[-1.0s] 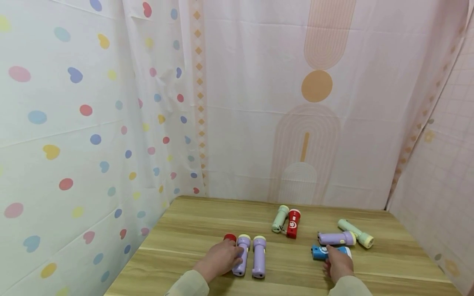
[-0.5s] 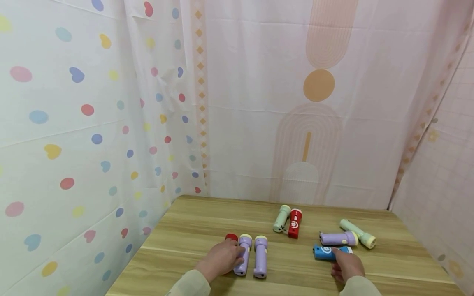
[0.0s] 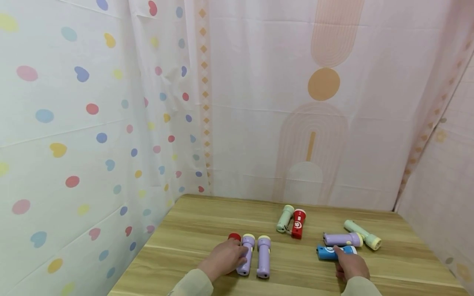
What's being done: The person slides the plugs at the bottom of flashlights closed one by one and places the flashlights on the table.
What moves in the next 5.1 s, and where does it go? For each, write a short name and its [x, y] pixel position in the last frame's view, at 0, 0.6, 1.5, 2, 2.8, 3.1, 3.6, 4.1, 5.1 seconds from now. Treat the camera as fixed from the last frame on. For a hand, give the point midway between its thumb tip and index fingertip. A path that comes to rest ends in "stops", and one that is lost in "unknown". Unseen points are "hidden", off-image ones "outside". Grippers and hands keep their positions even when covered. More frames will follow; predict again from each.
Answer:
blue flashlight: [336, 253] [342, 258] [340, 257] [339, 255] [337, 253] [327, 254] [320, 254] [315, 253] [306, 251]
left hand: [234, 257] [234, 257] [234, 257] [234, 257] [234, 257] [234, 256] [238, 252] [243, 249] [263, 252]
right hand: [324, 254] [332, 255] [331, 253] [330, 252] [327, 253] [317, 253] [310, 253] [306, 252] [295, 248]

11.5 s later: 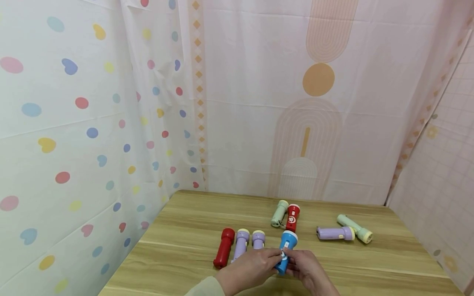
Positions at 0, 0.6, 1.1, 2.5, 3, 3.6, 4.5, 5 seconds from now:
left hand: [270, 264] [270, 265] [270, 264] [268, 261] [261, 257] [249, 250] [236, 246] [231, 252]

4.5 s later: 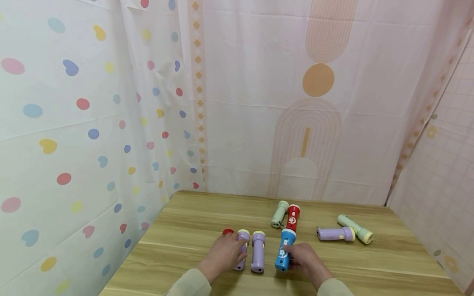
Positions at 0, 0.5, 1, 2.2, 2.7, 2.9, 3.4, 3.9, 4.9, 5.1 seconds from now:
blue flashlight: [285, 250] [283, 251] [280, 253] [276, 252] stops
left hand: [236, 246] [231, 253] stops
right hand: [274, 248] [272, 249] [272, 250] [267, 250] [265, 251] [265, 250] [270, 250] [287, 236] [286, 220] [286, 221]

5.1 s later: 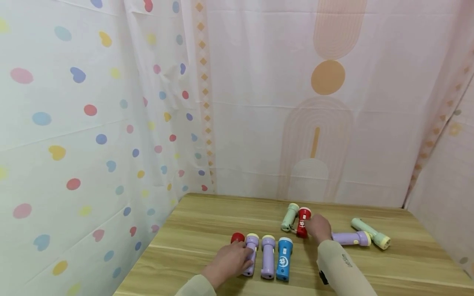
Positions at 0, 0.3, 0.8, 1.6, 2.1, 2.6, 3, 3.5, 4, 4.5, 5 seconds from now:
red flashlight with white rim and logo: [304, 222] [303, 222] [304, 222] [306, 224] [309, 227] [314, 228] [312, 228] [313, 228] [313, 230] [310, 232] [309, 235]
right hand: [296, 224] [295, 226] [294, 224] [296, 226] [299, 229] [301, 231] [300, 232] [300, 231] [301, 231] [298, 233] [298, 236]

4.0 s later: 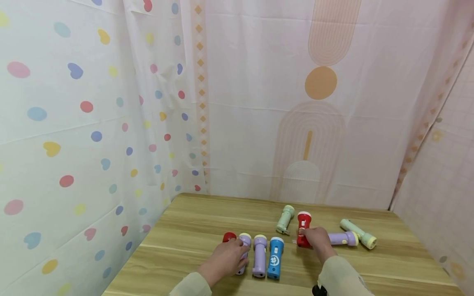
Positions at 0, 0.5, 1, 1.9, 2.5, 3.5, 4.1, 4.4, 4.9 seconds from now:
red flashlight with white rim and logo: [304, 229] [301, 232] [300, 235] [296, 239] [291, 241] [283, 244] [280, 245] stops
left hand: [237, 255] [237, 256] [240, 256] [246, 253] [253, 252] [263, 253] stops
right hand: [292, 231] [290, 233] [289, 235] [283, 239] [278, 240] [269, 243] [266, 244] stops

